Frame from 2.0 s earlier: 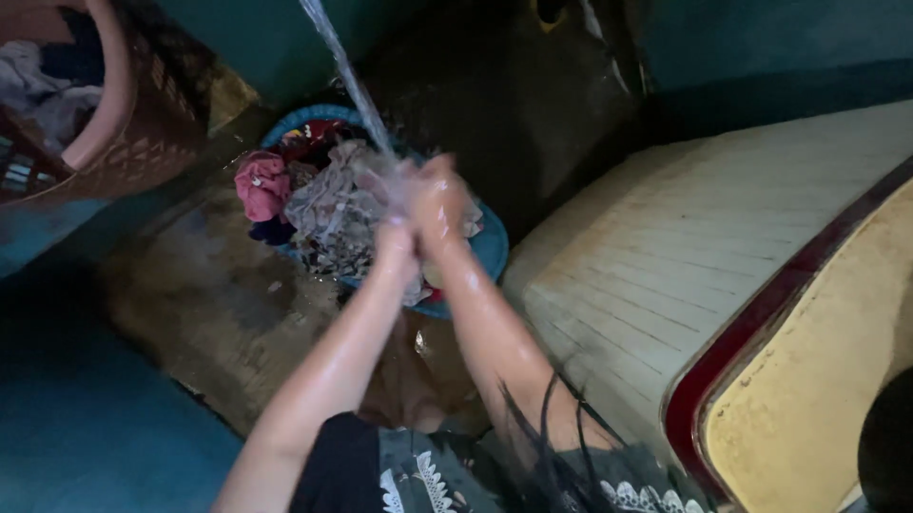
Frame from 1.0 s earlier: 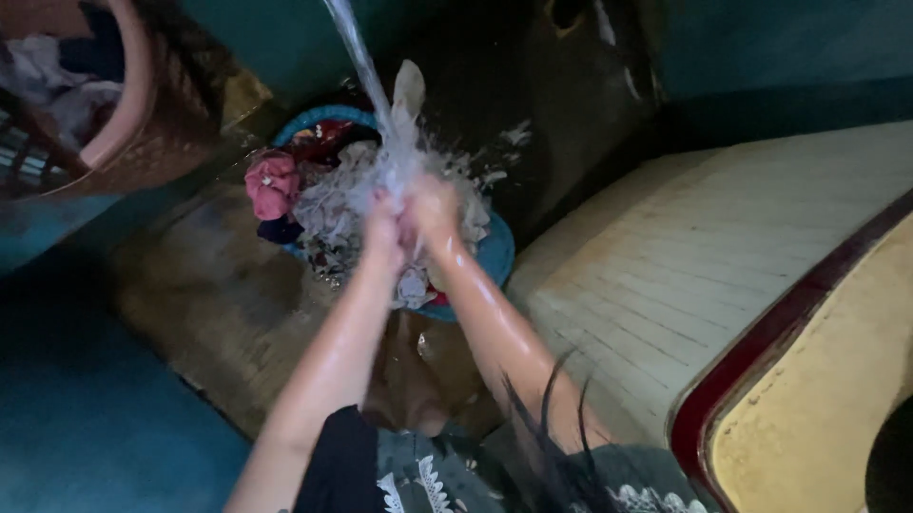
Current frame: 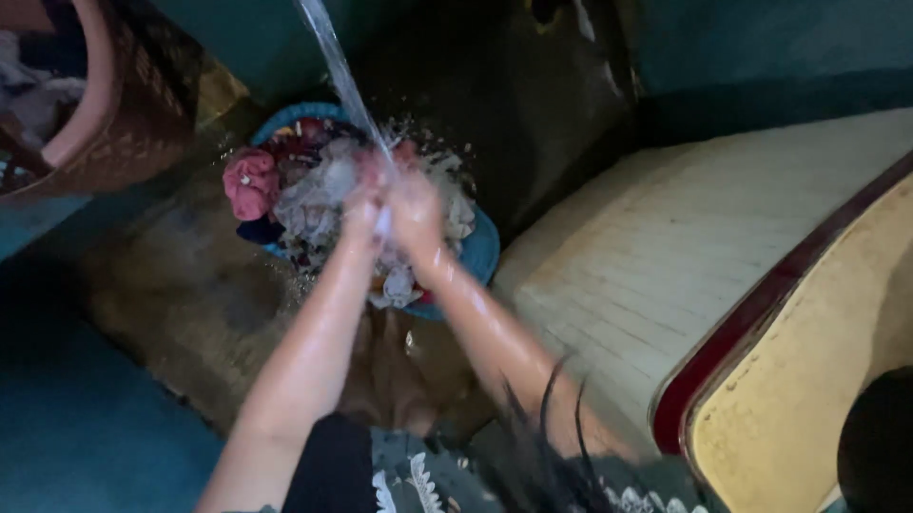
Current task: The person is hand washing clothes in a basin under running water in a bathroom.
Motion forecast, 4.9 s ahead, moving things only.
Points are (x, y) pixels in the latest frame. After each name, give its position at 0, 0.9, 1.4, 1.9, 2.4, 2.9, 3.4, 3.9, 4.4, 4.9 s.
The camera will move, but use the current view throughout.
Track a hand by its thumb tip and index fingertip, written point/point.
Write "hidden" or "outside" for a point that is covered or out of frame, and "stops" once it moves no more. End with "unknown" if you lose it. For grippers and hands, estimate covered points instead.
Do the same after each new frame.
pink and white underwear: (382, 185) (376, 165) (411, 184) (435, 190) (419, 185) (373, 185) (389, 195) (373, 179) (370, 184) (396, 190)
left hand: (386, 178)/(392, 177) (371, 185)/(371, 168) (376, 173)/(380, 161) (397, 172)/(390, 172) (356, 153)/(370, 152) (356, 176)/(395, 178) (392, 203)/(395, 189) (379, 185)/(388, 168) (345, 179)/(359, 171) (399, 206)/(399, 180)
right hand: (392, 168)/(397, 180) (388, 176)/(398, 173) (466, 174)/(460, 173) (495, 176)/(495, 179) (484, 185)/(483, 187) (350, 199)/(364, 188) (395, 167)/(398, 185) (387, 163)/(391, 179) (380, 138)/(376, 136) (395, 157)/(399, 156)

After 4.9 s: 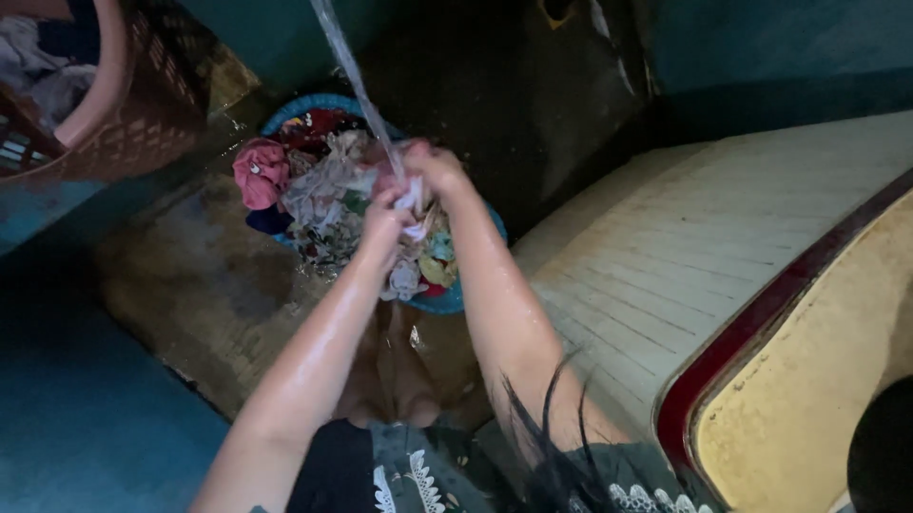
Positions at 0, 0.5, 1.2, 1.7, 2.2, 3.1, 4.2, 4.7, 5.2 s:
pink and white underwear: (407, 192) (403, 187) (420, 188) (386, 184) (392, 185) (293, 189) hidden hidden (60, 54)
pale floral patterned underwear: hidden hidden hidden hidden hidden hidden (392, 214) (362, 207) (374, 182)
left hand: (409, 208)/(410, 182) (403, 213)/(407, 194) (400, 187)/(414, 181) (368, 168)/(397, 170) (366, 172)/(401, 172) (277, 200)/(245, 174) (364, 261)/(361, 245) (362, 221)/(359, 210) (359, 197)/(365, 192)
right hand: (406, 160)/(411, 158) (409, 175)/(428, 149) (429, 162)/(421, 161) (377, 197)/(391, 191) (398, 165)/(408, 159) (328, 158)/(313, 167) (383, 242)/(392, 236) (380, 235)/(379, 212) (399, 181)/(392, 168)

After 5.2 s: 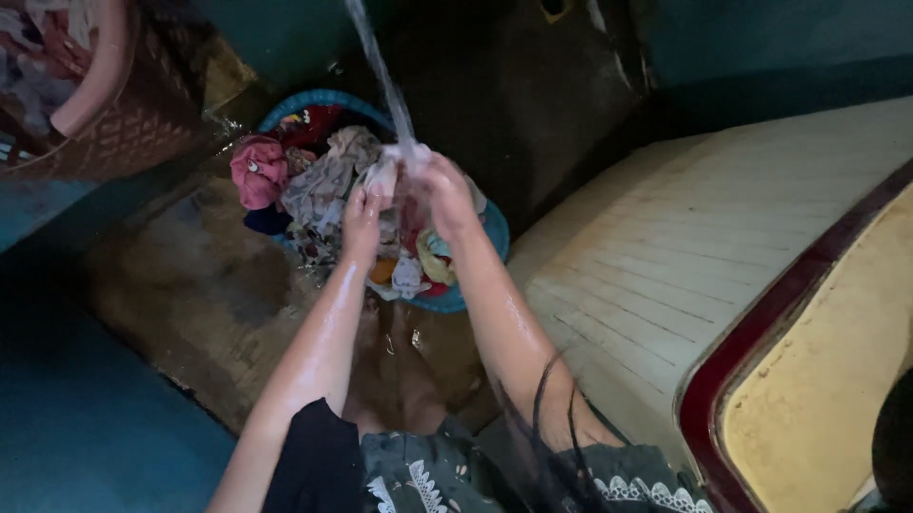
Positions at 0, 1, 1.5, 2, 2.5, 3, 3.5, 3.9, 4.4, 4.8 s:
pale floral patterned underwear: (394, 171) (411, 199) (414, 177) (403, 170) (402, 177) (427, 188) (412, 171) (385, 162) (398, 178) (389, 154)
left hand: (378, 187)/(383, 183) (397, 182)/(387, 169) (401, 205)/(393, 169) (406, 195)/(392, 167) (406, 192)/(391, 187) (370, 164)/(344, 169) (406, 197)/(402, 172) (390, 186)/(401, 178) (399, 199)/(399, 187) (332, 183)/(382, 171)
right hand: (423, 168)/(414, 155) (419, 196)/(421, 159) (430, 160)/(433, 143) (398, 177)/(418, 184) (416, 160)/(419, 152) (475, 180)/(468, 171) (419, 171)/(424, 179) (380, 174)/(396, 146) (393, 150)/(391, 150) (345, 203)/(358, 173)

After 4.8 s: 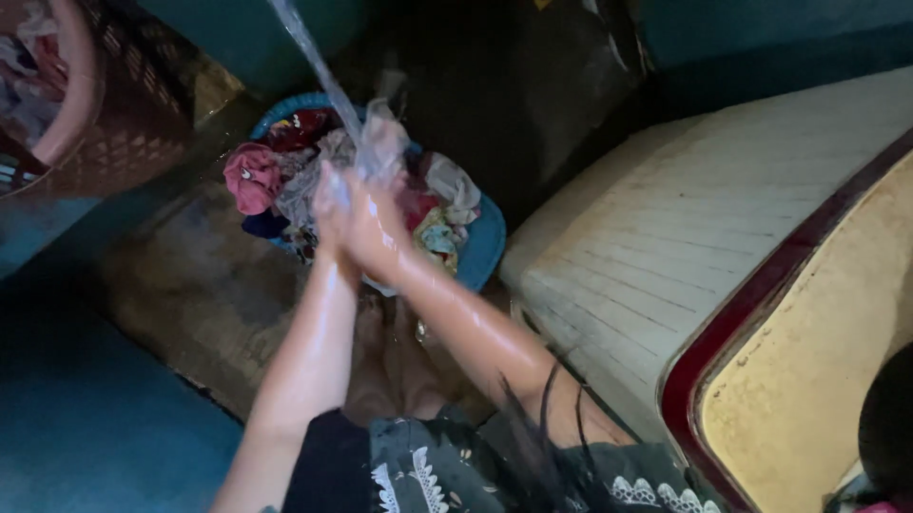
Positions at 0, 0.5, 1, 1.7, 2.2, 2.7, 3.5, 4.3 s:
pale floral patterned underwear: (374, 154) (382, 169) (391, 155) (412, 176) (423, 181) (402, 148) (386, 135) (391, 165)
left hand: (322, 185)/(371, 171) (380, 205)/(375, 169) (356, 165)/(367, 162) (384, 180)/(382, 177) (385, 173)/(379, 160) (392, 185)/(400, 172) (377, 197)/(376, 168) (394, 178)/(390, 156)
right hand: (329, 205)/(341, 175) (385, 163)/(393, 183) (393, 169)/(397, 141) (441, 185)/(439, 151) (474, 179)/(472, 174) (402, 155)/(419, 139) (369, 140)/(387, 118) (388, 153)/(380, 127)

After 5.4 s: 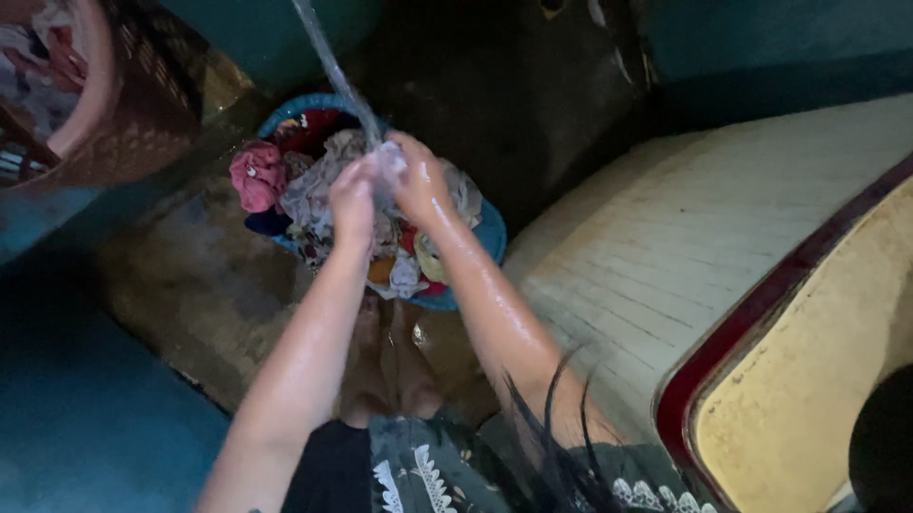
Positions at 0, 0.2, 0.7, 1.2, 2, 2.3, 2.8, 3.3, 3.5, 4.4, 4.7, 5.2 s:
pale floral patterned underwear: (384, 165) (358, 172) (386, 175) (399, 178) outside stops
small pale lilac garment: hidden hidden hidden hidden (291, 236) (355, 227) (354, 215) (392, 179) (406, 164) (397, 160) (390, 156) (395, 169)
left hand: (387, 169)/(390, 167) (334, 173)/(365, 178) (361, 180)/(388, 174) (399, 168)/(390, 161) (252, 213)/(239, 187) (328, 247)/(323, 238) (339, 242)/(335, 239) (388, 178)/(391, 172) (395, 168)/(394, 162) (405, 152)/(409, 138) (390, 169)/(384, 149) (397, 174)/(405, 155)
right hand: (381, 183)/(386, 130) (356, 174)/(367, 158) (379, 147)/(384, 141) (419, 159)/(403, 170) (325, 154)/(308, 152) (383, 226)/(393, 206) (368, 219)/(380, 205) (414, 195)/(416, 169) (423, 190)/(427, 164) (407, 148)/(405, 162) (380, 124)/(393, 130) (397, 127)/(405, 132)

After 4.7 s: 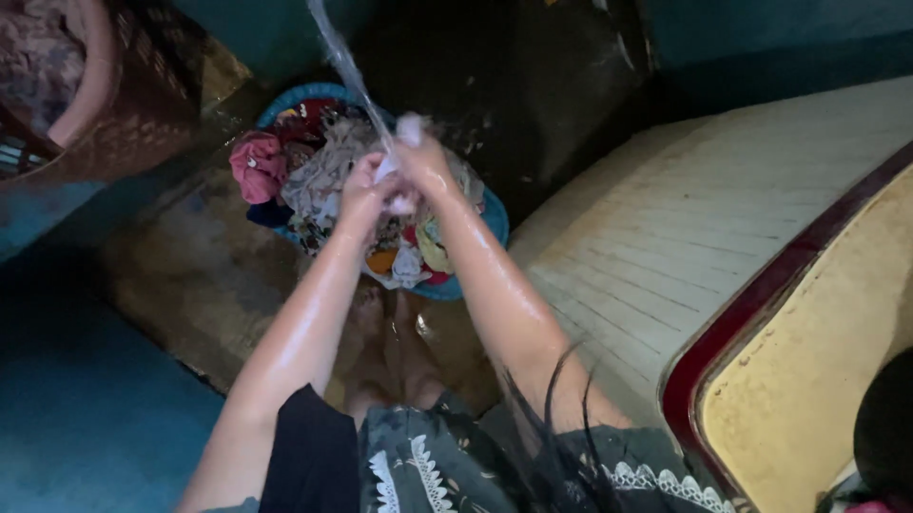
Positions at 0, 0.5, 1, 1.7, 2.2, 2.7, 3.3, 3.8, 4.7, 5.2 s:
small pale lilac garment: (399, 164) (405, 176) (399, 145) (400, 155) (402, 157) (417, 153) (438, 160) (407, 158) (385, 168) outside
left hand: (399, 175)/(393, 156) (405, 180)/(412, 161) (392, 168)/(382, 146) (402, 175)/(404, 154) (372, 169)/(404, 164) (386, 163)/(404, 169) (407, 157)/(411, 151) (368, 163)/(381, 159) (391, 165)/(385, 168) outside
right hand: (389, 132)/(401, 138) (406, 136)/(414, 141) (396, 135)/(404, 133) (391, 148)/(417, 141) (391, 168)/(408, 146) (414, 177)/(425, 131) (464, 154)/(473, 123) (410, 165)/(411, 142) (399, 166)/(391, 168) (74, 93)/(74, 51)

